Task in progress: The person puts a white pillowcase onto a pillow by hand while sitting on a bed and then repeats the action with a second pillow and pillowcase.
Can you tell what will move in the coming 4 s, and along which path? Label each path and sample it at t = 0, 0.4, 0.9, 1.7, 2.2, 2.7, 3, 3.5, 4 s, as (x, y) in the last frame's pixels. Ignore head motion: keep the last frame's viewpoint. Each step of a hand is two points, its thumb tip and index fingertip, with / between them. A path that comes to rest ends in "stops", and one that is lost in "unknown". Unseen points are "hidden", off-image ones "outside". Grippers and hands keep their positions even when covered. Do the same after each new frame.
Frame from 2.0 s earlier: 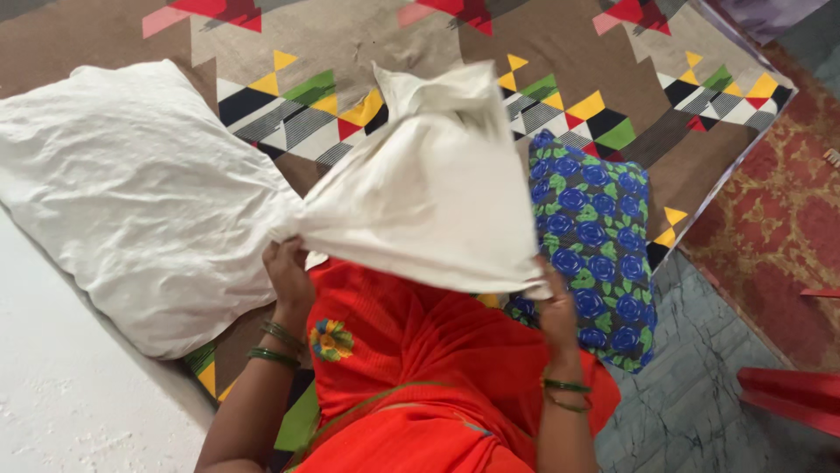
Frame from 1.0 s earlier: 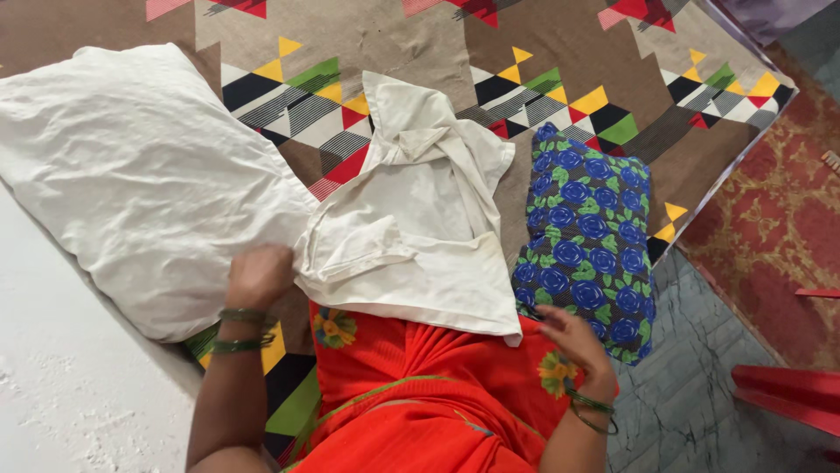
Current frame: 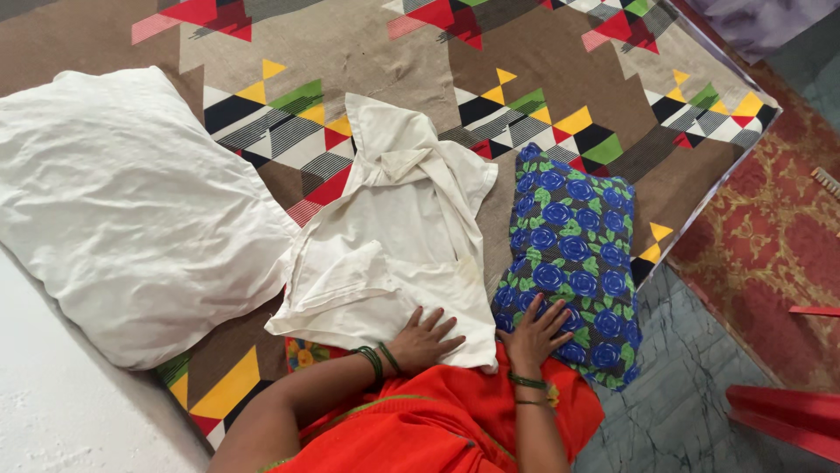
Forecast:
white pillowcase: (394, 247) (415, 246) (405, 257) (404, 258) (402, 196) stops
blue floral pillow: (571, 260) (571, 260) (565, 261) (609, 286) (454, 348) (431, 345) (424, 342) stops
left hand: (448, 362)/(463, 336) (502, 369)/(516, 353) (452, 391)/(467, 365) (444, 394)/(457, 364) (426, 307)/(438, 304) (411, 317)/(425, 317) (410, 318)/(424, 319) (413, 321)/(427, 323) (415, 325)/(428, 327)
right hand: (497, 328)/(545, 292) (541, 303)/(563, 289) (534, 286)/(575, 285) (679, 261)/(680, 258) (539, 351)/(533, 340) (454, 337)/(479, 288) (417, 347)/(450, 296) (424, 336)/(457, 301) (420, 335)/(453, 304)

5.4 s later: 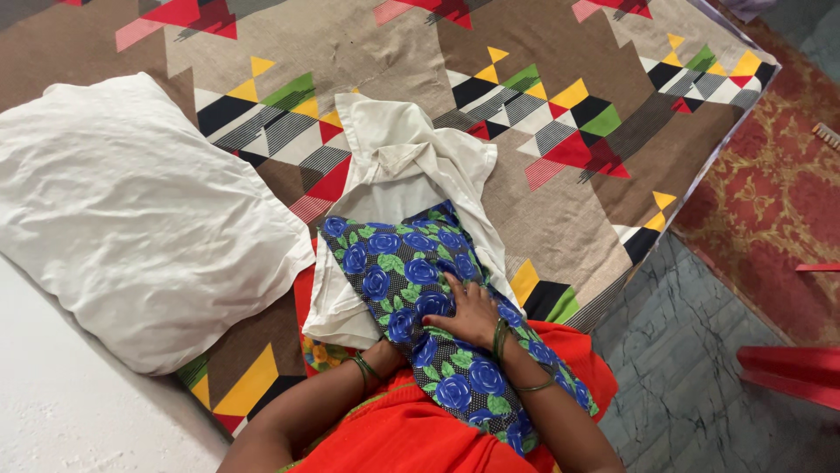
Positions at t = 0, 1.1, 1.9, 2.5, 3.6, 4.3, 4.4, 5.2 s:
white pillowcase: (402, 187) (406, 189) (406, 188) (405, 187) (420, 232) (394, 249) (380, 253) (433, 173)
blue floral pillow: (437, 322) (438, 320) (440, 320) (444, 319) (629, 319) (522, 293) (502, 281) (442, 304)
left hand: (428, 308)/(442, 311) (422, 315)/(436, 320) (420, 317)/(434, 324) (422, 315)/(437, 322) (503, 336)/(503, 330) (421, 343)/(423, 321) (408, 334)/(411, 322) (410, 203)/(409, 188)
right hand: (426, 323)/(449, 272) (433, 304)/(454, 288) (435, 300)/(454, 285) (441, 298)/(461, 287) (699, 367)/(688, 371) (594, 310)/(611, 320) (561, 298)/(582, 308) (440, 287)/(455, 286)

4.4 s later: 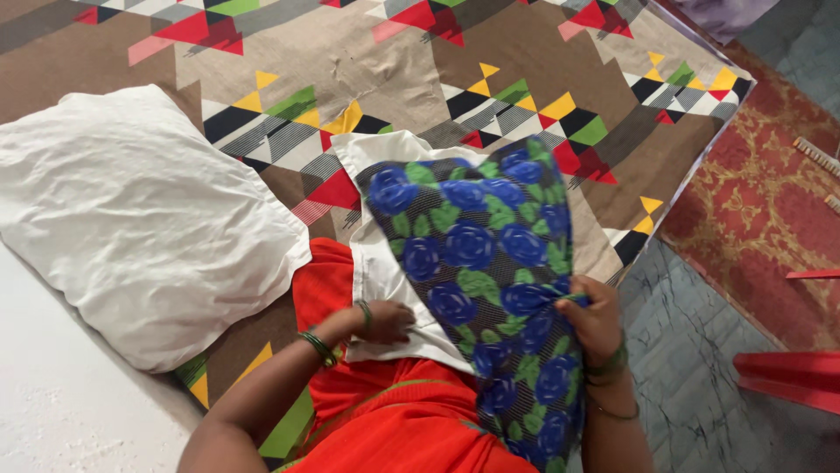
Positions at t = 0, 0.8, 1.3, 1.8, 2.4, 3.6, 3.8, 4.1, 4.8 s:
white pillowcase: (378, 256) (429, 178) (428, 179) (417, 173) (426, 247) (415, 230) (432, 250) (432, 257) (452, 246)
blue floral pillow: (499, 282) (439, 307) (439, 308) (468, 299) (512, 359) (526, 343) (537, 360) (554, 372) (545, 365)
left hand: (406, 337)/(409, 325) (407, 208)/(406, 193) (396, 200)/(400, 189) (356, 194)/(359, 188) (467, 384)/(470, 381) (508, 240)/(512, 227) (551, 317)/(551, 305) (538, 359)/(537, 354) (477, 310)/(476, 291)
right hand: (558, 299)/(578, 308) (437, 290)/(453, 289) (443, 286)/(455, 285) (483, 263)/(497, 275) (475, 265)/(476, 265) (456, 305)/(457, 305) (460, 308)/(461, 308) (472, 302)/(472, 303) (503, 288)/(502, 287)

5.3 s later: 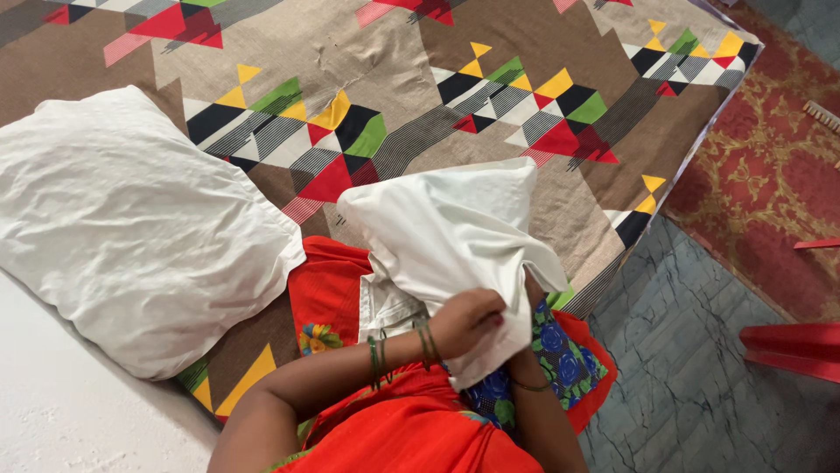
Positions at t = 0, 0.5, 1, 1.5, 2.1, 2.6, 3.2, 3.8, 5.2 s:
white pillowcase: (449, 250) (462, 258) (463, 263) (458, 269) (456, 268) (435, 227) (427, 210) (458, 174) (477, 192)
blue floral pillow: (549, 357) (553, 360) (498, 374) (504, 376) (504, 379) (510, 284) (509, 260) (507, 284) (476, 293)
left hand: (501, 323)/(500, 318) (500, 358)/(501, 350) (469, 343)/(469, 333) (457, 346)/(445, 343) (454, 365)/(438, 339) (475, 300)/(474, 264) (488, 288)/(489, 240) (479, 256)/(477, 219) (439, 182)/(430, 184)
right hand: (497, 281)/(496, 280) (501, 278)/(500, 277) (539, 278)/(537, 276) (556, 305)/(557, 293) (506, 405)/(510, 326) (525, 306)/(553, 268) (521, 278)/(549, 253) (552, 309)/(534, 292) (512, 340)/(523, 327)

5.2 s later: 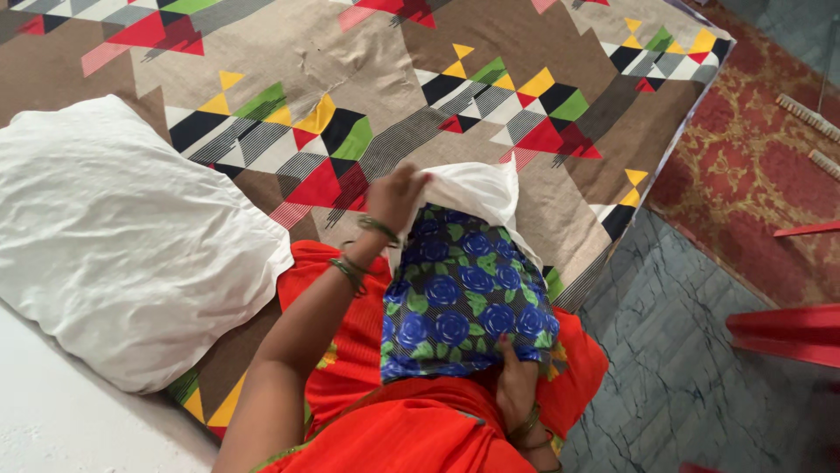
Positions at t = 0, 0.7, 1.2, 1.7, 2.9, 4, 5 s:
white pillowcase: (466, 191) (454, 250) (457, 268) (460, 276) (462, 272) (449, 278) (446, 273)
blue floral pillow: (466, 292) (391, 323) (372, 335) (369, 332) (422, 354) (422, 354) (510, 312)
left hand: (427, 181)/(419, 183) (534, 380)/(541, 370) (465, 349)/(471, 325) (418, 328)/(418, 321) (393, 317)/(392, 278) (409, 355)/(405, 332) (394, 355)/(398, 349)
right hand: (503, 338)/(514, 325) (494, 366)/(480, 355) (500, 338)/(485, 324) (537, 344)/(519, 324) (575, 350)/(551, 321) (519, 374)/(510, 340) (514, 365)/(507, 357)

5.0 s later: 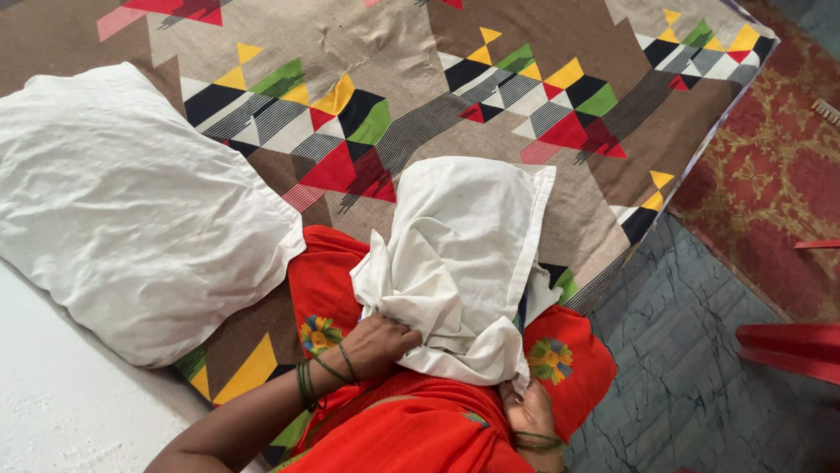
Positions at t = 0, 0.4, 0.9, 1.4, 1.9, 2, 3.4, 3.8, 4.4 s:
white pillowcase: (459, 269) (461, 269) (460, 254) (460, 231) (450, 232) (445, 226) hidden (627, 184) (526, 177)
blue floral pillow: (522, 313) (526, 316) (550, 213) (575, 172) (540, 225) (543, 227) (470, 272) (481, 280) (471, 271)
left hand: (403, 349)/(408, 343) (427, 360)/(435, 340) (455, 384)/(456, 349) (405, 289)/(415, 261) (530, 310)/(542, 279) (541, 289)/(542, 259) unknown
right hand: (522, 365)/(515, 357) (511, 360)/(507, 342) (521, 276)/(516, 252) (539, 232)/(552, 203) (507, 272)/(524, 248) (506, 274)/(521, 250) (484, 285)/(537, 264) (488, 280)/(525, 263) (483, 290)/(533, 264)

